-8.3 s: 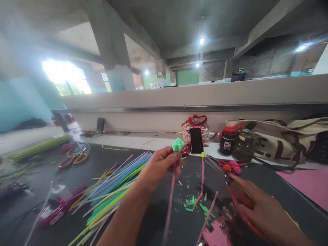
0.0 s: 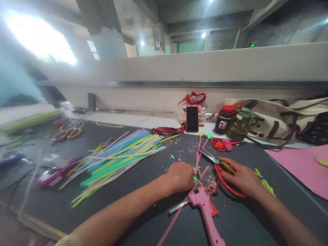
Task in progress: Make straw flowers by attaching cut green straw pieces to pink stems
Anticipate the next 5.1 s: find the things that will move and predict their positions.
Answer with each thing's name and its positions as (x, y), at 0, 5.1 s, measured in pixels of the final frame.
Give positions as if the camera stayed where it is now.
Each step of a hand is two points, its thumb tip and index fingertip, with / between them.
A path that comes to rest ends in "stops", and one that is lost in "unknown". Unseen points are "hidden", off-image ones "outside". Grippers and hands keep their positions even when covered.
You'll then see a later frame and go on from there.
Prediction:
left hand: (192, 179)/(189, 180) (179, 154)/(181, 149)

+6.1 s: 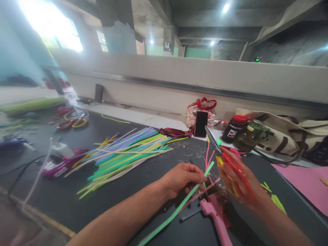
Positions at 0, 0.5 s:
scissors with red and yellow handles: (228, 164) (230, 191)
left hand: (206, 180)/(204, 181) (202, 170)/(202, 166)
right hand: (221, 166)/(219, 155) (227, 184)/(217, 186)

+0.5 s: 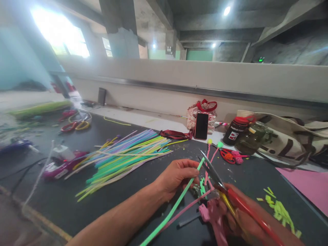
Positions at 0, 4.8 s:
scissors with red and yellow handles: (230, 197) (234, 208)
long green straw: (176, 205) (182, 223)
left hand: (200, 173)/(201, 169) (203, 195)/(202, 203)
right hand: (226, 189)/(217, 190) (224, 202)/(221, 218)

